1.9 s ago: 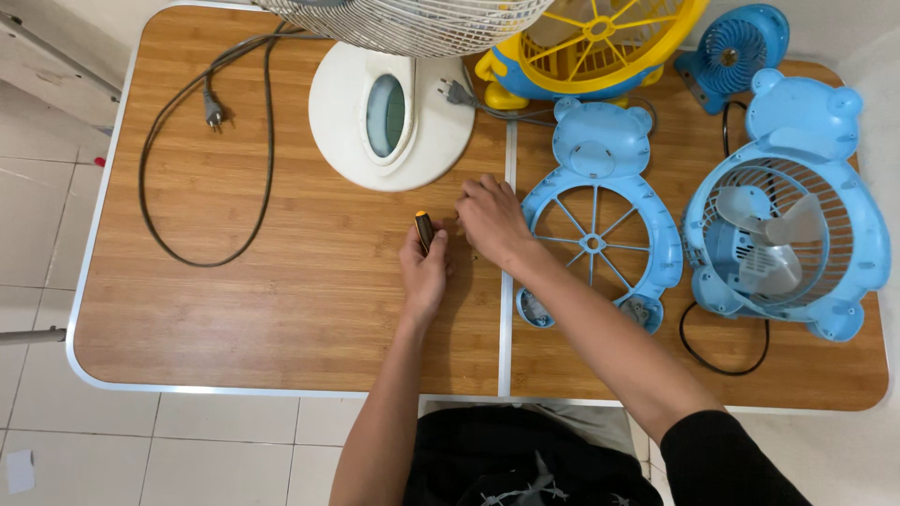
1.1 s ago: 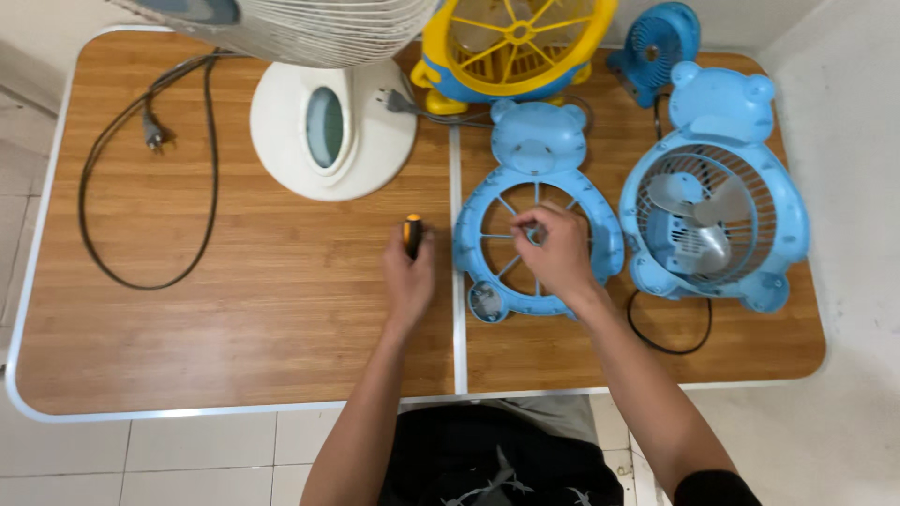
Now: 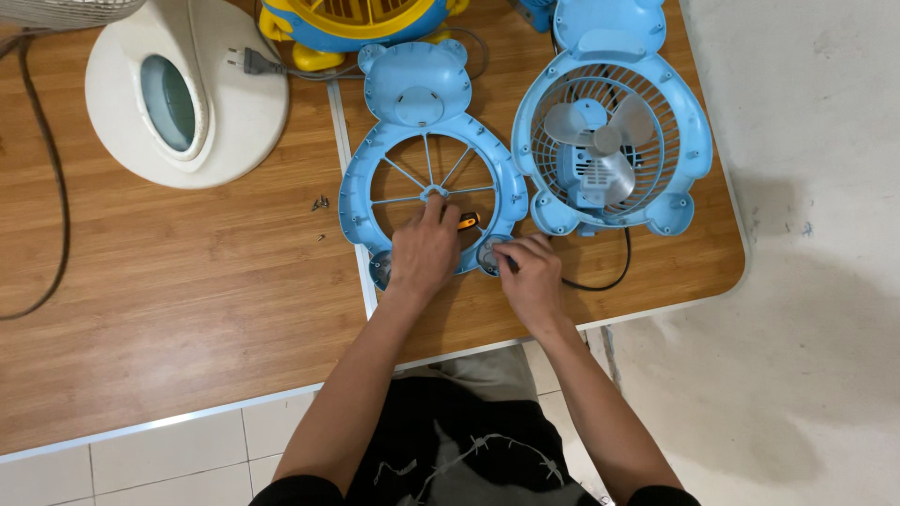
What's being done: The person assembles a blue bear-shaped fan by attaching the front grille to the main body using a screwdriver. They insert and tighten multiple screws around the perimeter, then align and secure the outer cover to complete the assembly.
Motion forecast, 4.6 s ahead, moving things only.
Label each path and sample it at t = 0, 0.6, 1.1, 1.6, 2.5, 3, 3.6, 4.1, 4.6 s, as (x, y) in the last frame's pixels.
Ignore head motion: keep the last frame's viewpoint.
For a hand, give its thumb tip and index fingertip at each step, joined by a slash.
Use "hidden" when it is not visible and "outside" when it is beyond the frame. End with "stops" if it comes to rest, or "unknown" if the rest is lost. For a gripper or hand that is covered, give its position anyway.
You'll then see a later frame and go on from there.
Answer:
black and orange screwdriver: (465, 222) (461, 218) (481, 235) (490, 242) (498, 237) (516, 245) (527, 230) (521, 234) (526, 229)
left hand: (448, 228)/(450, 217) (460, 228)/(464, 203) (500, 244)/(491, 225) (507, 248)/(499, 229) (509, 248)/(516, 217) (509, 249)/(524, 227) (524, 242)/(516, 219) (515, 245)/(524, 216) (519, 245)/(517, 224)
right hand: (495, 253)/(495, 246) (499, 259)/(498, 249) (501, 258)/(501, 246) (502, 258)/(500, 241) (512, 259)/(506, 236) (540, 245)/(519, 222) (519, 227)/(538, 225) (530, 238)/(525, 222) (517, 232)/(541, 230)

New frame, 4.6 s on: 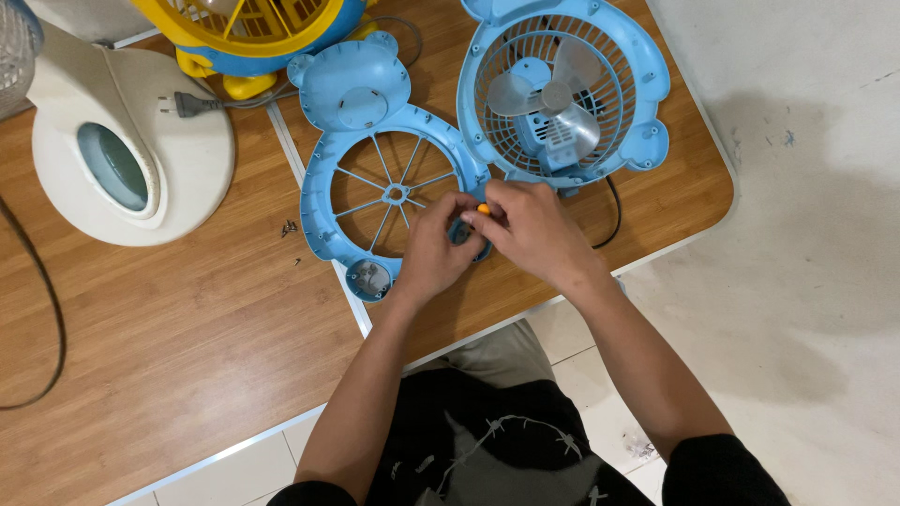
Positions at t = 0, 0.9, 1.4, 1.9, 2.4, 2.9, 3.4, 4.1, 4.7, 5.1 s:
black and orange screwdriver: (481, 212) (457, 215) (449, 226) (449, 217) (452, 217) (451, 215) (454, 213) (464, 209) (455, 212) (460, 206)
left hand: (479, 230)/(473, 209) (466, 233)/(459, 210) (453, 240)/(453, 213) (449, 232)/(454, 202) (451, 229)/(455, 202) (452, 227)/(453, 198) (454, 224)/(456, 198) (461, 225)/(461, 201) (465, 228)/(466, 202) (467, 226)/(460, 196)
right hand: (469, 218)/(493, 211) (456, 230)/(457, 193) (457, 278)/(463, 238) (463, 264)/(458, 230) (463, 262)/(460, 229) (463, 262)/(460, 230) (465, 259)/(461, 229) (457, 220)/(472, 206) (458, 216)/(443, 200) (451, 217)/(469, 204)

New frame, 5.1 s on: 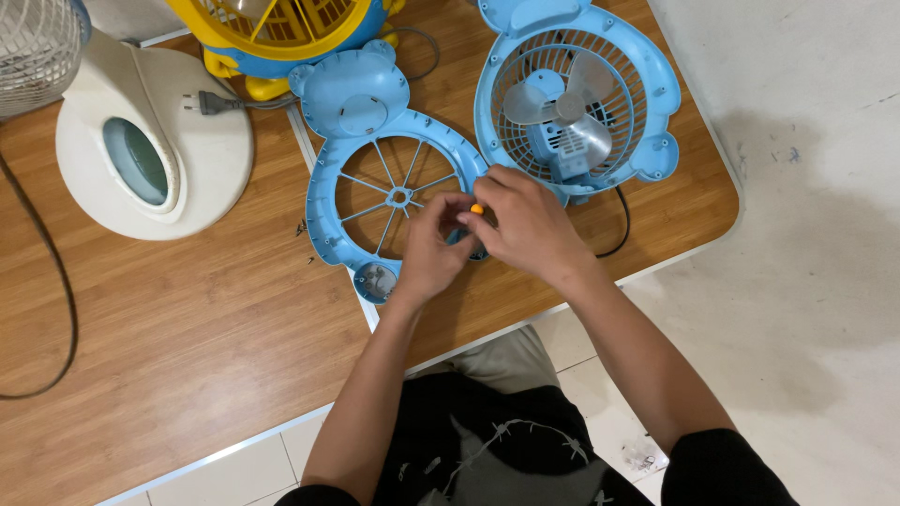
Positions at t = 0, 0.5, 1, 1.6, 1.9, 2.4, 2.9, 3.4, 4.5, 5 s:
left hand: (480, 230)/(475, 201) (483, 226)/(479, 208) (477, 227)/(467, 204) (479, 222)/(478, 198) (477, 226)/(468, 204) (480, 226)/(465, 191) (476, 229)/(474, 208) (479, 231)/(464, 205) (486, 232)/(471, 222) (476, 233)/(472, 213)
right hand: (466, 221)/(485, 209) (477, 221)/(472, 205) (453, 222)/(480, 207) (477, 216)/(476, 203) (456, 221)/(484, 206) (468, 219)/(476, 206) (469, 223)/(464, 201) (456, 227)/(488, 213) (481, 230)/(467, 212) (471, 230)/(482, 212)

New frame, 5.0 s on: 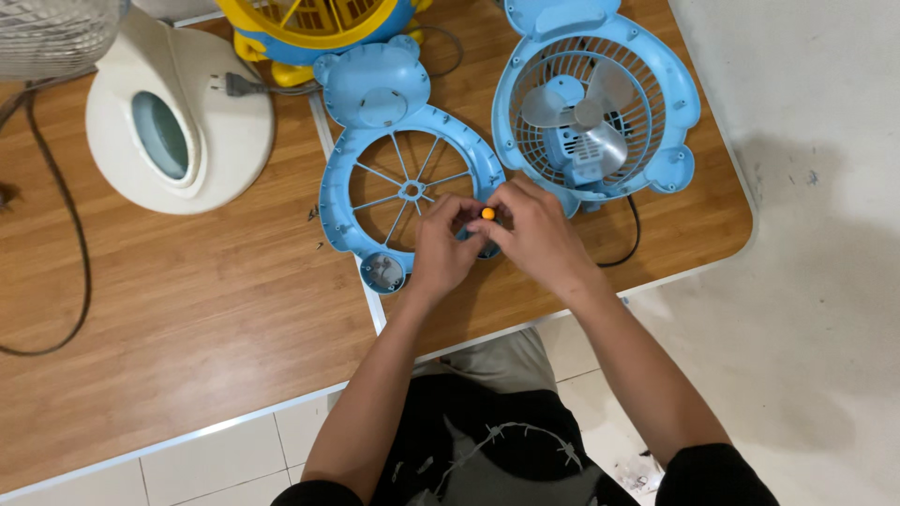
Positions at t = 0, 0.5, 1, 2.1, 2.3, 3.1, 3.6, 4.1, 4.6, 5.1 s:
right hand: (479, 226)/(491, 208) (483, 222)/(492, 209) (486, 227)/(469, 207) (495, 230)/(499, 218) (486, 226)/(505, 217) (493, 222)/(491, 207) (513, 222)/(481, 205) (492, 224)/(493, 202) (493, 233)/(485, 214) (490, 230)/(476, 211)

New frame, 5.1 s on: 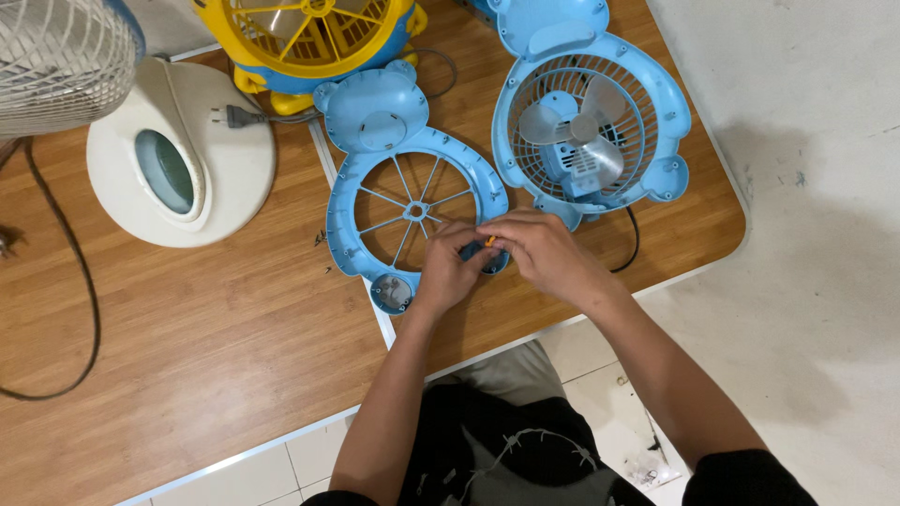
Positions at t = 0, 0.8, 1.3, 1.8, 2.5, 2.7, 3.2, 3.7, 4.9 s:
black and orange screwdriver: (489, 243) (492, 236) (500, 238) (489, 241) (479, 235) (476, 231) (370, 239) (315, 268) (294, 284)
blue bear-shaped front grille cover: (416, 209) (417, 210) (417, 209) (415, 208) (415, 206) (412, 210) (406, 215) (412, 221) (391, 224)
left hand: (497, 252)/(492, 236) (495, 251)/(488, 234) (494, 251)/(493, 235) (491, 254)/(491, 235) (482, 251)/(483, 237) (483, 248)/(482, 234) (368, 264)/(362, 227) (292, 303)/(294, 267) (284, 300)/(262, 268)
right hand: (496, 243)/(482, 225) (497, 240)/(483, 216) (497, 242)/(498, 222) (500, 241)/(481, 225) (470, 243)/(480, 226) (467, 242)/(476, 216) (424, 254)/(420, 221) (384, 272)/(381, 237) (383, 304)/(357, 234)

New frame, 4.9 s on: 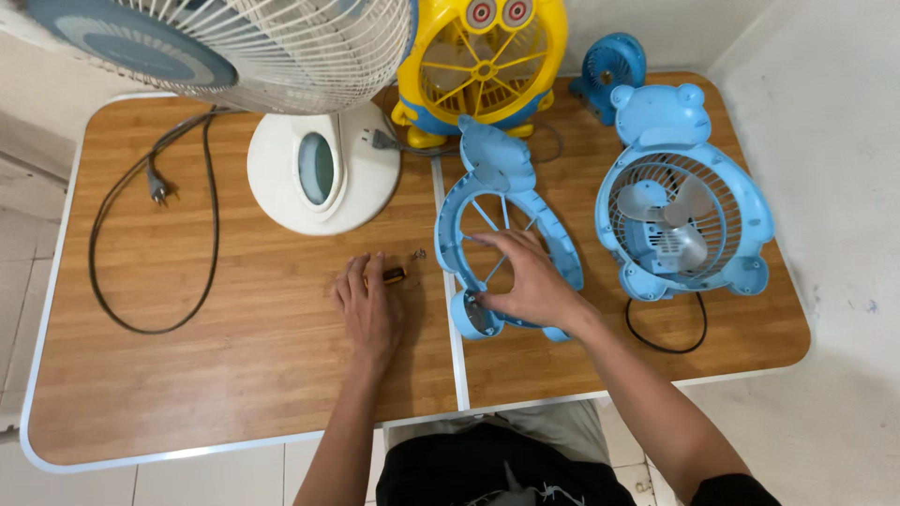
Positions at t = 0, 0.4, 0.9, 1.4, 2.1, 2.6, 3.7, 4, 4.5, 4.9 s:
blue bear-shaped front grille cover: (506, 235) (501, 237) (525, 236) (524, 236) (555, 232) (620, 220) (719, 220) (712, 223) (679, 218) (612, 220)
blue bear-shaped fan body with blades: (678, 211) (678, 211) (678, 211) (678, 211) (678, 211) (678, 211) (678, 211) (697, 233) (668, 232) (602, 234)
left hand: (384, 285)/(378, 252) (471, 236)/(452, 209) (529, 272)/(504, 217) (513, 258)/(506, 240) (552, 250)/(540, 225) (622, 239)/(610, 214) (654, 230)/(638, 176) (653, 233)/(629, 181) (615, 224)/(598, 170) (549, 226)/(531, 171)
right hand: (481, 302)/(475, 237) (516, 289)/(503, 217) (563, 271)/(538, 211) (583, 263)/(580, 209) (595, 232)/(599, 197) (644, 258)/(647, 203) (734, 251)/(741, 211) (773, 215)/(798, 198) (753, 214)/(758, 210) (681, 213)/(691, 212)

